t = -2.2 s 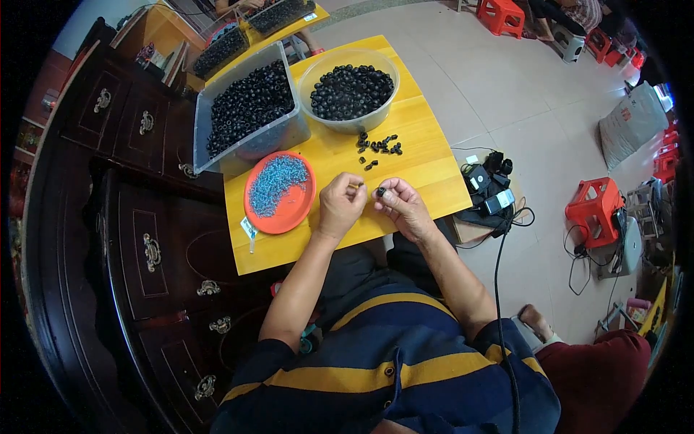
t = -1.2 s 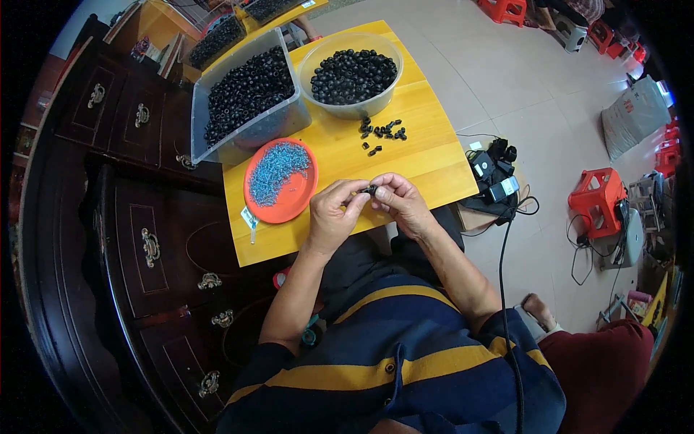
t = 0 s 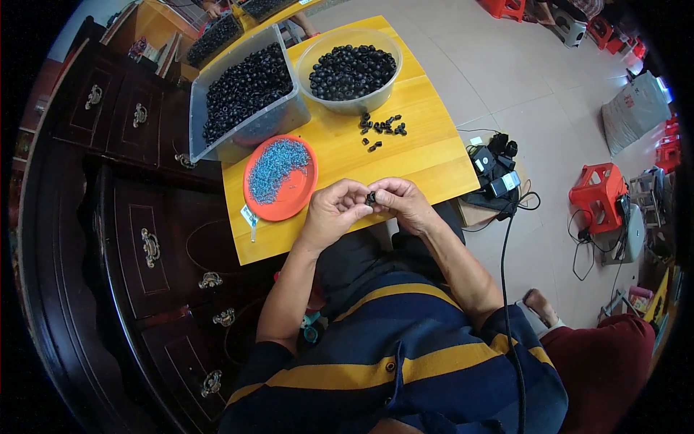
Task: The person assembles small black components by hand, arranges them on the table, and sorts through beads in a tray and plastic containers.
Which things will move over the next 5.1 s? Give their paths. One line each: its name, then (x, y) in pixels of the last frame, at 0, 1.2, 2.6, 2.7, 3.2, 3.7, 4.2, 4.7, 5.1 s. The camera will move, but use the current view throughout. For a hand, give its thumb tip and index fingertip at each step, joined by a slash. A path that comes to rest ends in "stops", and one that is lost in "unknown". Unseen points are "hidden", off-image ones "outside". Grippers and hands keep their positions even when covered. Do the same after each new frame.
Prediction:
round black plastic cap: (371, 199) (372, 214) (369, 219) (369, 214) (364, 196) stops
left hand: (367, 207)/(365, 196) (377, 227)/(377, 209) (374, 229)/(374, 209) (375, 227)/(375, 208) (360, 204)/(357, 196) (358, 203)/(352, 198) (359, 201)/(354, 198) (360, 205)/(355, 199) (357, 206)/(353, 199)
right hand: (377, 193)/(370, 188) (378, 210)/(382, 201) (374, 215)/(387, 205) (374, 211)/(387, 203) (373, 197)/(364, 187) stops

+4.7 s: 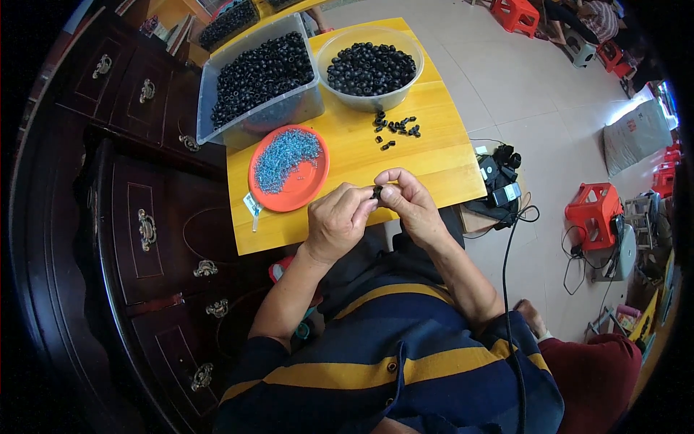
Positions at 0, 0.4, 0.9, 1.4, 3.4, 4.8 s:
round black plastic cap: (377, 192) (377, 193) (377, 195) (376, 198) (381, 201) (378, 209)
left hand: (372, 202)/(369, 195) (370, 202)/(367, 195) (371, 204)/(368, 197) (371, 207)/(367, 201) (380, 211)/(384, 191) (380, 221)/(383, 198)
right hand: (384, 190)/(376, 183) (382, 194)/(374, 184) (384, 195)/(375, 185) (385, 196)/(374, 187) (389, 198)/(392, 194) (386, 203)/(377, 212)

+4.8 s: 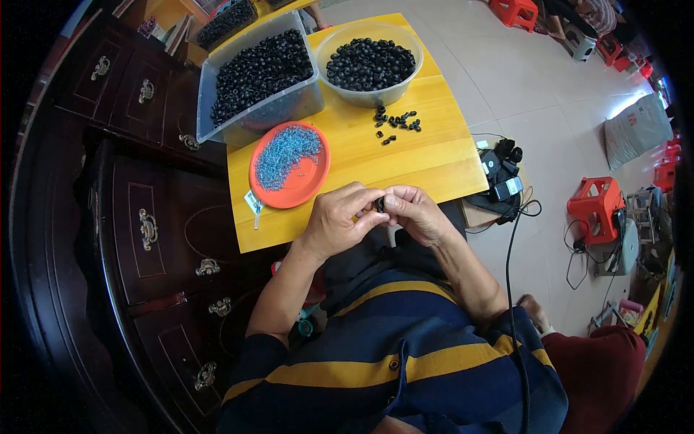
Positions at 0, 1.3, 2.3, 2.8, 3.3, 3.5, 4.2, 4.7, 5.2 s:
round black plastic cap: (380, 204) (381, 199) (385, 186) (386, 187) (387, 184) (387, 183) (386, 184) (389, 187) (391, 215)
left hand: (382, 215)/(384, 193) (388, 211)/(390, 186) (382, 194)/(381, 181) (381, 193)/(376, 189) (382, 183)/(374, 196) (383, 183)/(375, 197) (377, 187)/(380, 179) (381, 191)/(382, 183) (387, 226)/(396, 203)
right hand: (388, 197)/(378, 207) (388, 190)/(378, 200) (395, 182)/(390, 193) (392, 184)/(389, 194) (389, 184)/(384, 190) (391, 182)/(386, 188) (394, 180)/(388, 188) (394, 183)/(388, 192) (397, 208)/(383, 219)

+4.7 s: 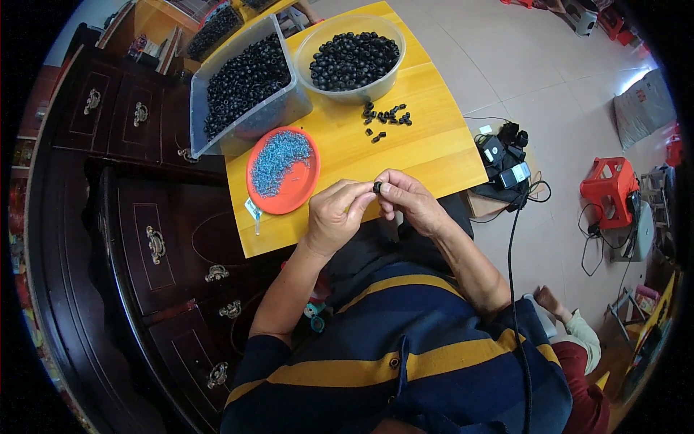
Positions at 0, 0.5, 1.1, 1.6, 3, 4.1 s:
round black plastic cap: (377, 188) (379, 218) (380, 214) (383, 214) (379, 205) (382, 187)
left hand: (370, 193)/(369, 185) (376, 230)/(383, 206) (383, 226)/(387, 198) (386, 225)/(386, 195) (381, 213)/(385, 191) (385, 200)/(388, 170)
right hand: (383, 184)/(378, 193) (384, 211)/(373, 222) (388, 206)/(376, 215) (390, 204)/(386, 215) (387, 199)/(388, 205) (391, 178)/(388, 188)

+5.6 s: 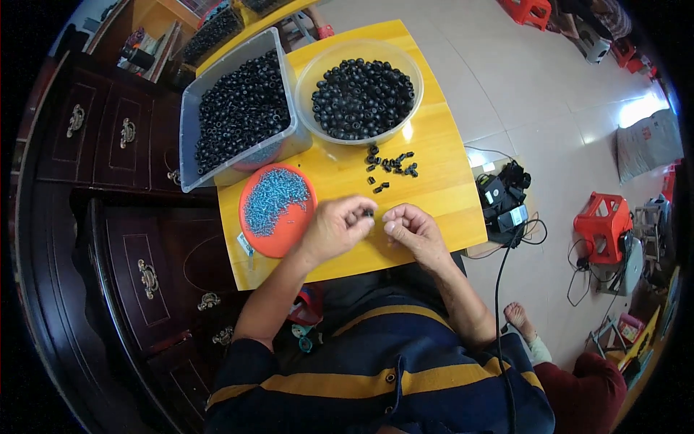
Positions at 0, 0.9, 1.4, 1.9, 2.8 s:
left hand: (368, 221)/(374, 208) (377, 227)/(366, 229) (365, 277)/(343, 211) (362, 371)/(407, 296) (386, 229)/(393, 230)

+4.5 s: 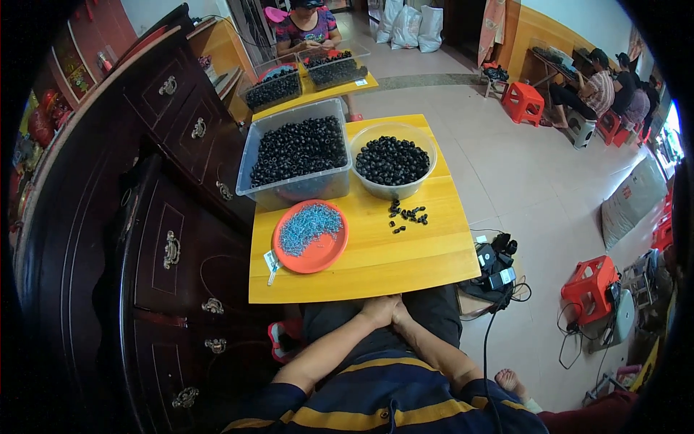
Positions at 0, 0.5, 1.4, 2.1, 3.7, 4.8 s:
left hand: (398, 303)/(398, 292) (396, 318)/(396, 311) (398, 303)/(395, 291) (389, 302)/(385, 290) (400, 325)/(398, 319) (337, 290)/(337, 280)
right hand: (387, 295)/(378, 295) (380, 301)/(374, 302) (398, 292)/(389, 294) (386, 300)/(375, 299) (381, 228)/(390, 205) (401, 247)/(404, 231)

